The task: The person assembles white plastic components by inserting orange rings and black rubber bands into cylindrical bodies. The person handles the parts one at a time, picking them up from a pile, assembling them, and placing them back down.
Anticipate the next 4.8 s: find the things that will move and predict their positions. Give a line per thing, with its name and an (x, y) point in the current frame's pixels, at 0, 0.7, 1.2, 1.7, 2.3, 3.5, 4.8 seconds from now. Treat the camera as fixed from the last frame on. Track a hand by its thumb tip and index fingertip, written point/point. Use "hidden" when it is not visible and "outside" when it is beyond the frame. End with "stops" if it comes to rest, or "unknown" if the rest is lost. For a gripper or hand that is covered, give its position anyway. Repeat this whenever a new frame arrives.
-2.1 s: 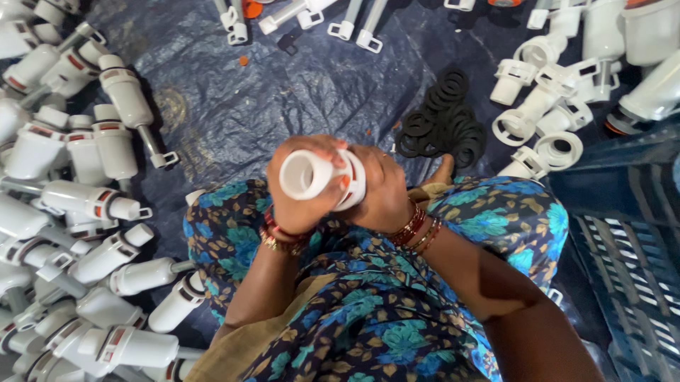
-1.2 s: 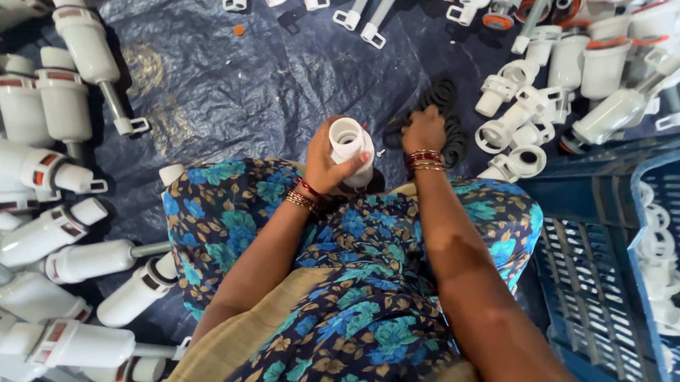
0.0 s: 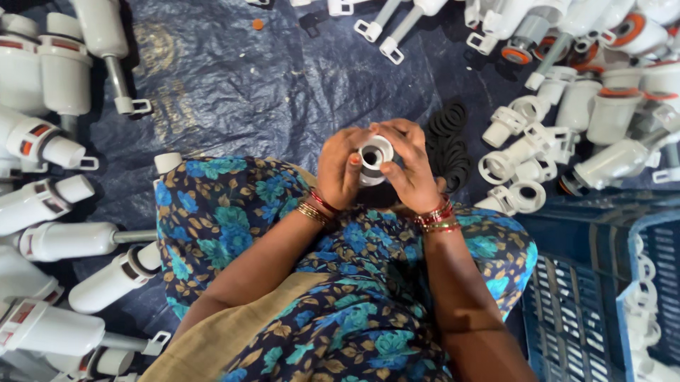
white valve body with grey stem and orange seal: (419, 13) (419, 13) (419, 13) (419, 13) (374, 126) (338, 101) (352, 103)
left hand: (359, 158)/(371, 132) (375, 163)/(366, 122) (299, 113)/(267, 67) (313, 112)/(305, 94) (327, 104)/(335, 106) (325, 119)/(320, 109) (357, 141)/(365, 124)
right hand: (379, 166)/(376, 131) (395, 181)/(407, 123) (435, 301)/(413, 282) (362, 60)/(377, 37) (456, 119)/(449, 110) (465, 138)/(481, 122) (357, 159)/(383, 124)

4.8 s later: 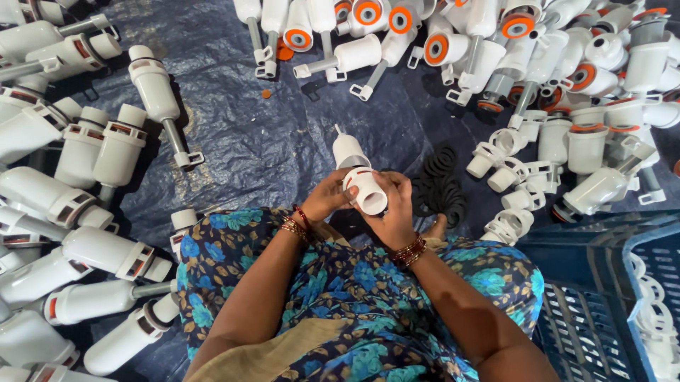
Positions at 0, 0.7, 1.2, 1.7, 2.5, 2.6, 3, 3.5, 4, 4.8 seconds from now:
white valve body with grey stem and orange seal: (350, 155) (358, 155) (361, 152) (361, 155) (363, 157) (361, 159) (365, 156) (362, 160) (364, 157) (375, 193)
white slotted threaded cap: (365, 191) (365, 196) (363, 191) (360, 203) (359, 202) (359, 210) (359, 204) (351, 219) (356, 199) (323, 172)
left hand: (356, 187)/(362, 172) (355, 186)/(363, 172) (351, 183)/(352, 171) (355, 194)/(356, 179) (350, 194)/(351, 179) (351, 199)/(354, 186) (355, 199)/(354, 181) (344, 208)/(351, 197) (364, 226)/(352, 176) (290, 164)/(334, 162)
right hand: (357, 204)/(378, 171) (379, 190)/(382, 177) (379, 188)/(380, 176) (367, 196)/(372, 183) (368, 198)/(374, 181) (363, 204)/(369, 186) (366, 199)/(370, 185) (352, 212)/(360, 197) (367, 196)/(369, 186) (365, 211)/(379, 175)

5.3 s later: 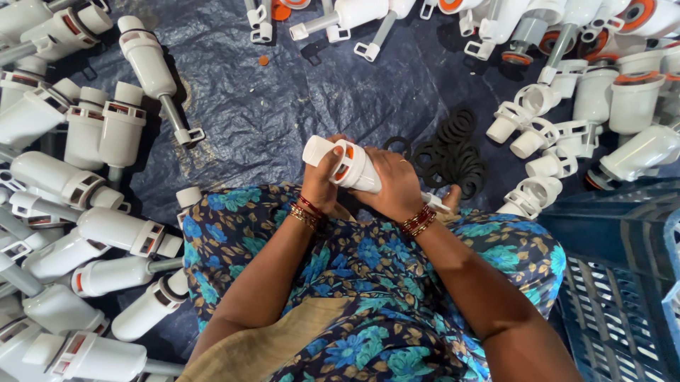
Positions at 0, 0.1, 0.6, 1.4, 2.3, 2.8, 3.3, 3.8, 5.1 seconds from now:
white valve body with grey stem and orange seal: (364, 173) (365, 173) (374, 172) (384, 170) (386, 185) (387, 176) (379, 201) (385, 188) (342, 158)
white slotted threaded cap: (328, 157) (329, 157) (340, 148) (359, 142) (368, 161) (360, 155) (357, 174) (357, 176) (306, 130)
left hand: (337, 148)/(341, 138) (340, 150)/(343, 138) (352, 153)/(345, 127) (378, 158)/(371, 132) (393, 177)/(383, 149) (389, 157)/(376, 139) (385, 186)/(380, 163) (387, 177)/(375, 156) (307, 117)/(296, 113)
right hand: (351, 188)/(365, 150) (352, 189)/(365, 150) (355, 194)/(369, 148) (366, 201)/(371, 146) (364, 205)/(371, 154) (361, 205)/(372, 152) (360, 222)/(361, 166) (356, 202)/(384, 153) (390, 174)/(386, 161)

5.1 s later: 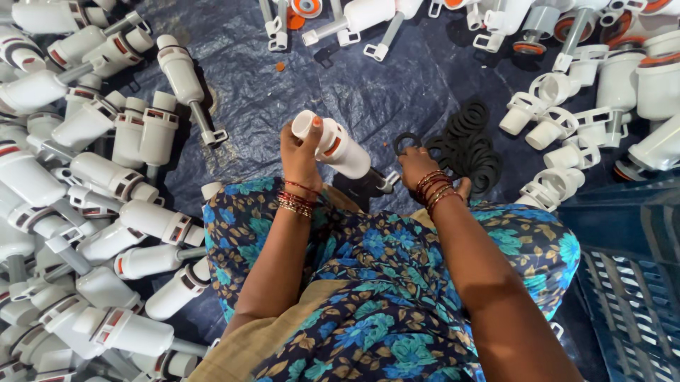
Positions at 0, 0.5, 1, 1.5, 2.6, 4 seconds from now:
white slotted threaded cap: (316, 133) (366, 143) (356, 142) (362, 138) hidden hidden
black rubber ring: (407, 144) (402, 116) (355, 140) (362, 139) hidden hidden
left hand: (315, 120)/(307, 116) (381, 158)/(363, 124) (342, 145)/(348, 121) (353, 150)/(358, 119) (284, 118)/(256, 95) (334, 138)/(311, 137)
right hand: (404, 174)/(400, 161) (417, 129)/(422, 114) (367, 158)/(368, 126) (369, 156)/(373, 117) (464, 36)/(483, 3) (447, 157)/(441, 140)

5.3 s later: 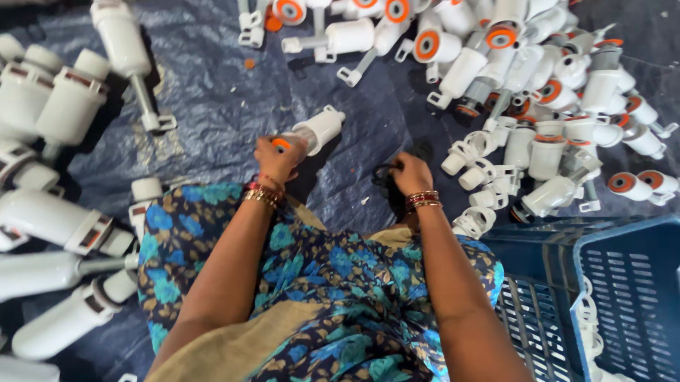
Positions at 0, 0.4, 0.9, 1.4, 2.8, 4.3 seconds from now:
white valve body with grey stem and orange seal: (313, 133) (322, 146) (333, 139) (346, 141) (390, 256) (329, 160)
white slotted threaded cap: (476, 175) (476, 175) (476, 147) (476, 114) (401, 283) (333, 201)
left hand: (302, 143)/(279, 141) (313, 153)/(302, 135) (312, 135)/(322, 138) (327, 135)/(335, 129) (387, 275)/(394, 240) (318, 192)/(324, 170)
right hand: (391, 170)/(395, 163) (402, 167)/(406, 157) (460, 152)/(478, 140) (475, 120)/(491, 112) (429, 305)/(422, 262) (355, 184)/(354, 174)

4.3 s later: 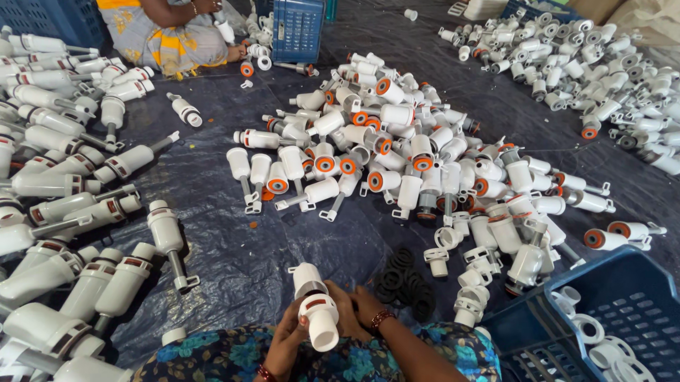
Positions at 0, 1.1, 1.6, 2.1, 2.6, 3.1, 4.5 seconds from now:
white valve body with grey stem and orange seal: (309, 286) (304, 297) (302, 299) (302, 302) (300, 299) (295, 295) (291, 296)
white slotted threaded cap: (321, 323) (317, 319) (315, 322) (313, 324) (311, 320) (302, 314) (296, 318)
small white plastic pin: hidden hidden hidden (571, 117) (510, 136) hidden hidden
left hand: (304, 316)/(308, 297) (301, 309)/(307, 298) (298, 313)/(304, 303) (296, 312)/(304, 305) (293, 310)/(299, 301) (285, 307)/(291, 295) (278, 310)/(287, 299)
right hand: (345, 307)/(343, 299) (365, 297)/(361, 293) (438, 212)/(437, 204) (577, 119)/(597, 79) (504, 143)/(496, 135) (342, 319)/(341, 296) (348, 256)/(359, 219)

